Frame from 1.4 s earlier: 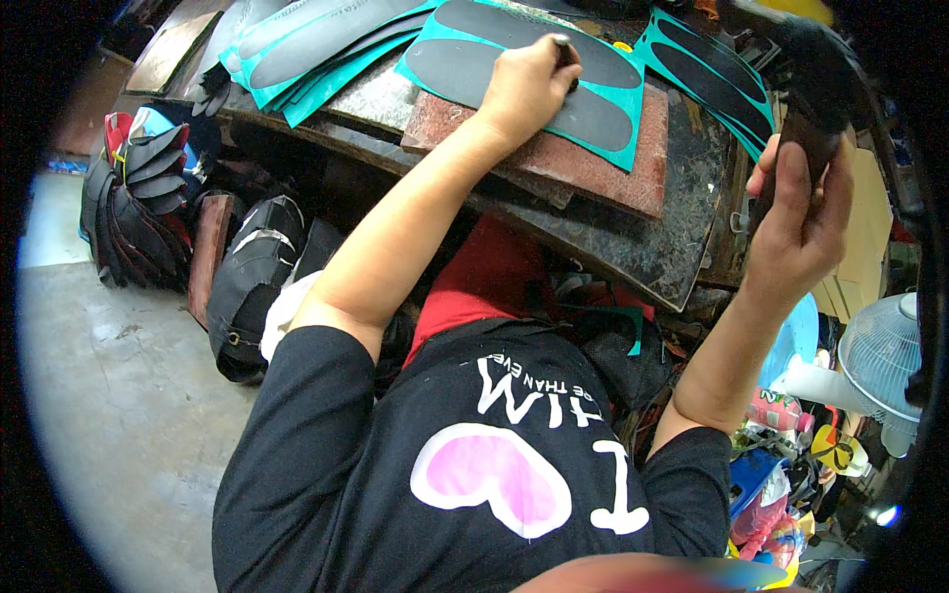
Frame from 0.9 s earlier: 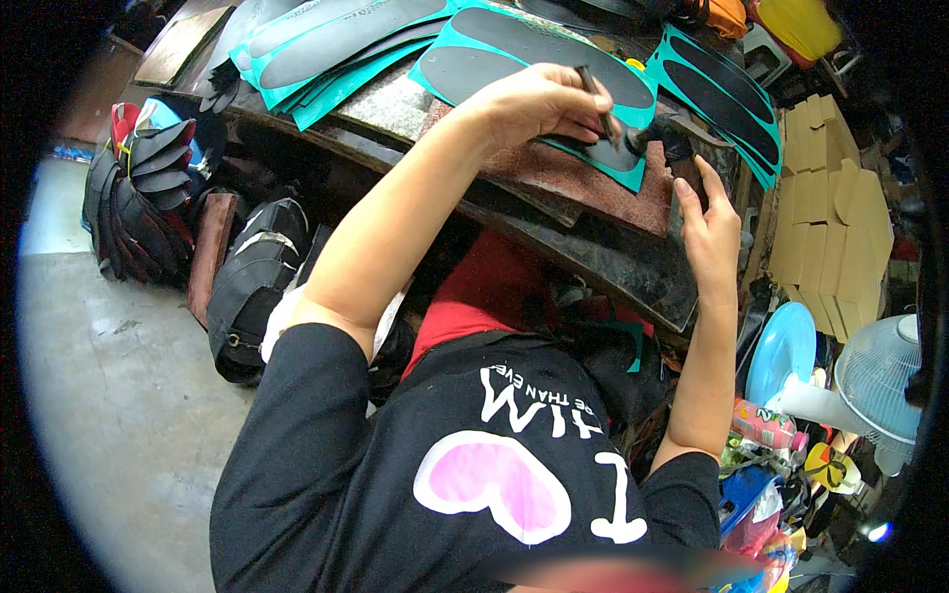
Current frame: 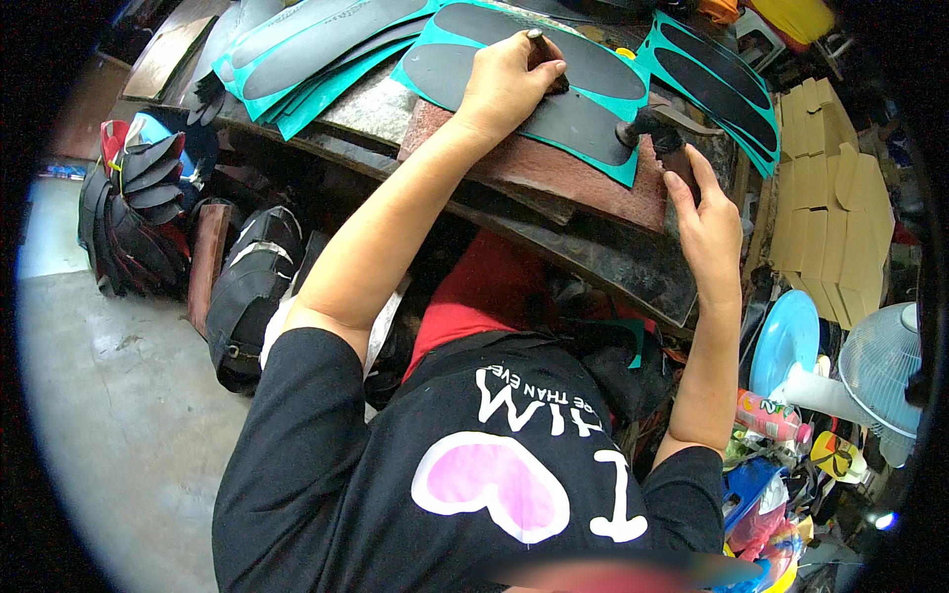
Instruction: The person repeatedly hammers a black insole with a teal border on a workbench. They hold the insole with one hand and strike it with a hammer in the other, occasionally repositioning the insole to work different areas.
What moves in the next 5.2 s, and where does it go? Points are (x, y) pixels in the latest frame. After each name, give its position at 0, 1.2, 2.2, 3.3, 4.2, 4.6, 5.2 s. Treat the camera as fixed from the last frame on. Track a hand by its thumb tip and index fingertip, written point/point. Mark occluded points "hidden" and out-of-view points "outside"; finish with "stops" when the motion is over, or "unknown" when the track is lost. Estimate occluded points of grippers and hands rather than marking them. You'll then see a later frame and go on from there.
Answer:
hammer with wooden handle: (669, 145) (683, 130) (716, 75) (690, 112) (784, 113) (702, 120) (732, 64)
metal hole punch: (547, 56) (499, 51) (524, 49) (539, 56) (570, 65) (509, 29) (535, 49)
left hand: (563, 65)/(555, 61) (512, 49)/(506, 49) (536, 53)/(530, 50) (553, 53)/(551, 54) (582, 78)/(572, 63) (526, 27)/(524, 26) (546, 55)/(532, 44)
right hand: (672, 173)/(687, 147) (683, 167)/(700, 142) (711, 118)/(733, 84) (688, 146)/(703, 124) (756, 146)/(774, 116) (699, 158)/(719, 133) (699, 102)/(728, 61)

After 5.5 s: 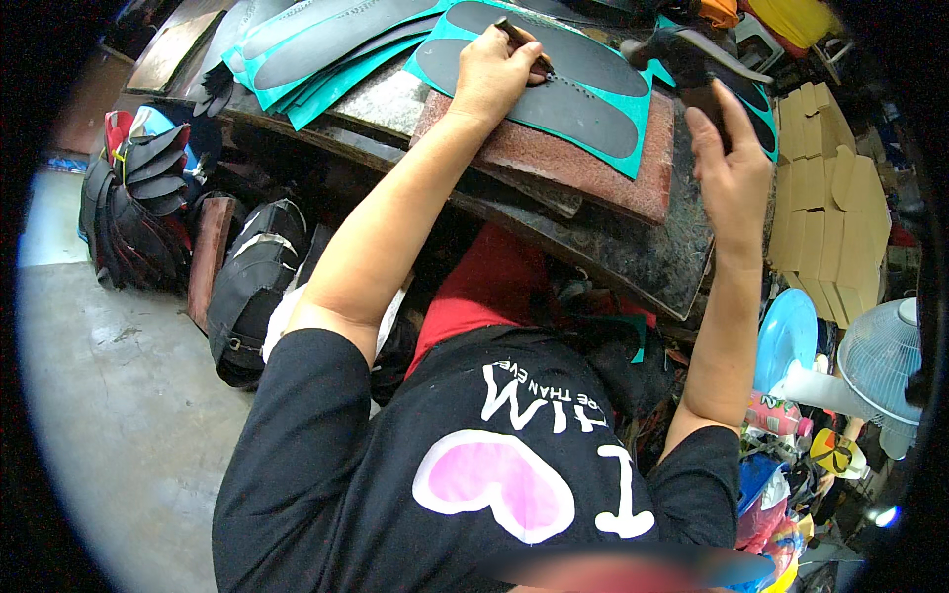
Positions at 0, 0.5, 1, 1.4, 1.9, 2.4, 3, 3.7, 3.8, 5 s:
hammer with wooden handle: (694, 82) (700, 91) (691, 99) (718, 92) (680, 105) (679, 71) (656, 94) (690, 117) (692, 116) (659, 93)
metal hole punch: (525, 47) (533, 50) (550, 56) (600, 76) (519, 48) (569, 56) (580, 67) (520, 32) (521, 31) (587, 69)
left hand: (541, 44)/(539, 46) (546, 48)/(541, 48) (565, 55)/(553, 48) (600, 88)/(596, 79) (533, 48)/(529, 47) (572, 73)/(561, 62) (578, 76)/(571, 59) (551, 44)/(546, 43) (546, 39)/(542, 40) (584, 80)/(574, 63)
right hand: (690, 115)/(708, 86) (691, 120)/(711, 91) (686, 126)/(705, 99) (700, 124)/(725, 87) (680, 136)/(696, 113) (672, 97)/(697, 54) (669, 115)/(692, 84) (686, 143)/(705, 120) (689, 145)/(706, 122) (670, 114)/(695, 84)

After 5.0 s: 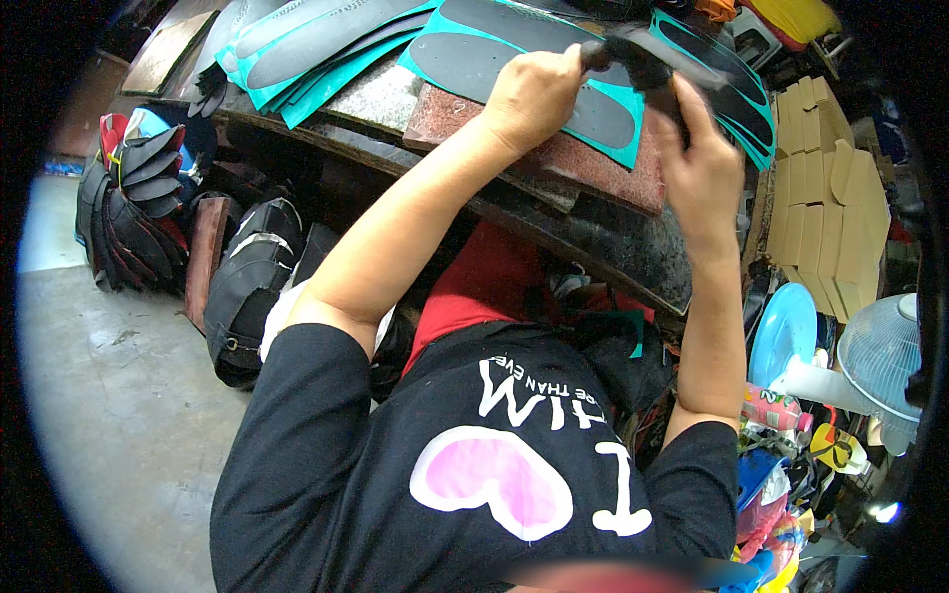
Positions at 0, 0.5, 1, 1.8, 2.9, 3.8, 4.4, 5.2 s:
hammer with wooden handle: (655, 85) (724, 79) (717, 135) (705, 185) (712, 197) hidden hidden hidden
metal hole punch: (583, 62) (530, 51) (503, 34) (246, 59) (413, 11) (389, 108) (441, 81) (435, 87)
teal sheet with two black insoles: (532, 74) (532, 74) (536, 71) (340, 15) (330, 23) stops
teal sheet with two black insoles: (722, 85) (722, 85) (722, 85) (722, 85) (807, 74) (538, 163) (527, 119) (529, 132)
left hand: (580, 73)/(570, 57) (542, 53)/(534, 48) (513, 31)/(509, 31) (266, 42)/(265, 46) (422, 1)/(419, 1) (398, 102)/(402, 98) (452, 75)/(451, 72) (447, 83)/(444, 82)
right hand: (667, 107)/(692, 76) (716, 118)/(733, 90) (704, 160)/(722, 133) (696, 200)/(708, 178) (800, 125)/(799, 97) (646, 142)/(665, 104) (627, 99)/(626, 75) (638, 114)/(634, 86)

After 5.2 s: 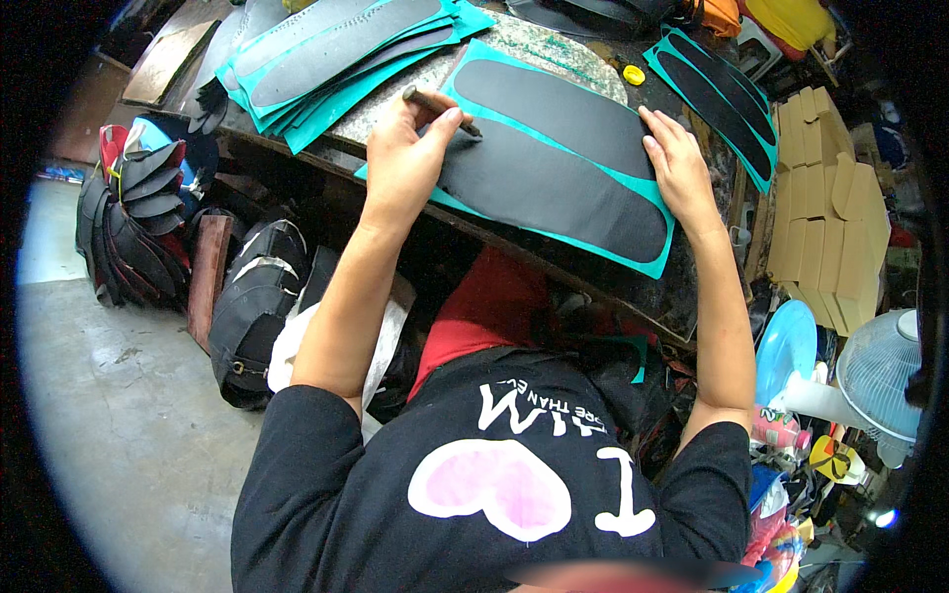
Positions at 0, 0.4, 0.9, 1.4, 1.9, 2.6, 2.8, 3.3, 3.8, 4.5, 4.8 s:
hammer with wooden handle: hidden hidden (718, 219) (715, 222) (702, 143) (681, 103) (766, 63) (698, 94) (690, 102) (769, 104) (691, 113)
metal hole punch: (443, 114) (441, 88) (643, 44) (622, 13) (499, 43) (506, 49) (540, 46) (526, 47) (532, 50) (551, 51) (563, 50)
left hand: (456, 111)/(453, 109) (465, 83)/(460, 79) (644, 62)/(641, 48) (627, 21)/(623, 19) (513, 38)/(509, 38) (521, 47)/(518, 46) (550, 53)/(537, 43) (538, 45)/(531, 47) (547, 47)/(536, 48) (566, 57)/(558, 52) (569, 57)/(564, 51)
right hand: (647, 140)/(642, 111) (628, 138)/(629, 103) (724, 228)/(731, 205) (716, 248)/(729, 227) (697, 164)/(695, 158) (687, 128)/(692, 113) (725, 99)/(742, 53) (694, 120)/(710, 79) (691, 126)/(705, 89) (746, 129)/(771, 89) (684, 132)/(697, 95)

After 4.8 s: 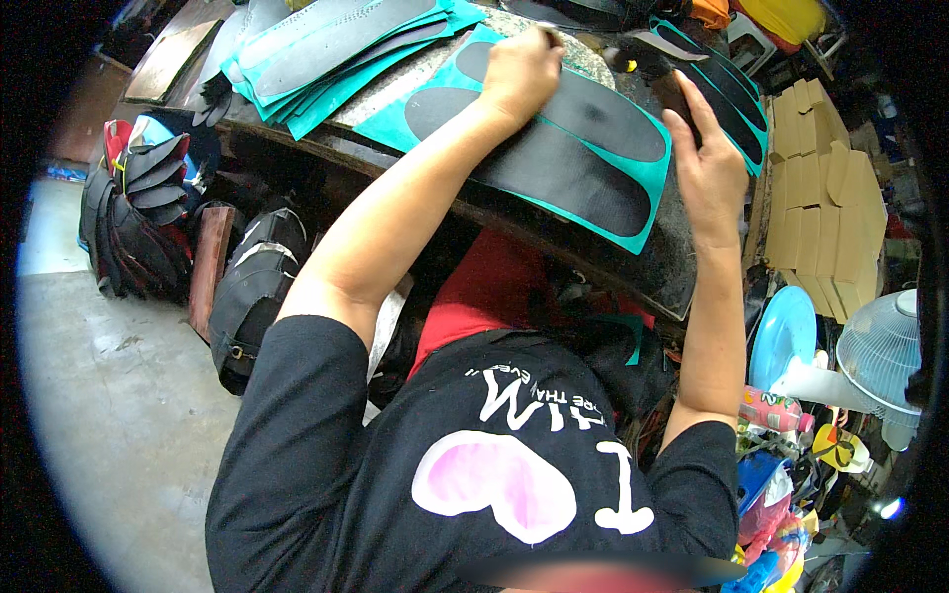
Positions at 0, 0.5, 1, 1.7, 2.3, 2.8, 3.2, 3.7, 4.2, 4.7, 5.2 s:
hammer with wooden handle: (664, 82) (664, 86) (693, 72) (675, 120) (673, 120) (703, 61) (655, 95) (676, 101) (645, 68) (642, 69) (711, 57)
metal hole punch: (552, 40) (589, 52) (602, 56) (508, 11) (488, 27) (536, 31) (499, 29) (511, 33) (506, 34) (555, 36) (565, 43)
left hand: (557, 47)/(553, 42) (580, 58)/(573, 48) (595, 71)/(584, 61) (515, 8)/(514, 9) (510, 26)/(505, 25) (539, 46)/(531, 37) (515, 28)/(513, 28) (526, 36)/(517, 34) (525, 30)/(520, 32) (553, 45)/(544, 35) (563, 56)/(558, 44)
right hand: (666, 109)/(678, 73) (682, 112)/(696, 76) (695, 107)/(714, 67) (679, 143)/(689, 115) (679, 143)/(691, 114) (700, 101)/(716, 64) (660, 123)/(671, 95) (688, 128)/(701, 92) (649, 91)/(661, 64) (649, 89)/(659, 55) (693, 86)/(716, 42)

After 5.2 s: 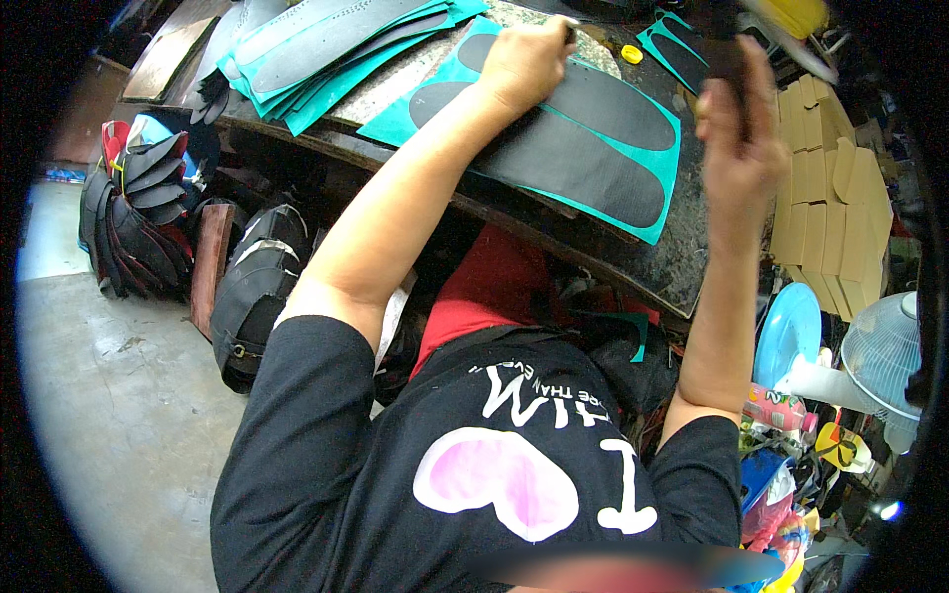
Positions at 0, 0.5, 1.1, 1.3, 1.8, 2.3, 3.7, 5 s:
hammer with wooden handle: (722, 52) (776, 52) (757, 64) (682, 87) (687, 78) (663, 66) (748, 55) (678, 65)
metal hole punch: (569, 34) (555, 32) (577, 36) (557, 30) (513, 26) (517, 25) (579, 36) (528, 28)
left hand: (568, 47)/(562, 35) (572, 41)/(563, 35) (587, 53)/(577, 47) (570, 29)/(565, 29) (528, 25)/(522, 27) (537, 23)/(532, 22) (588, 50)/(576, 36) (550, 28)/(542, 29)
right hand: (704, 81)/(728, 36) (748, 92)/(768, 55) (730, 95)/(751, 52) (682, 112)/(692, 82) (695, 109)/(706, 82) (669, 90)/(682, 58) (726, 78)/(752, 35) (679, 94)/(690, 66)

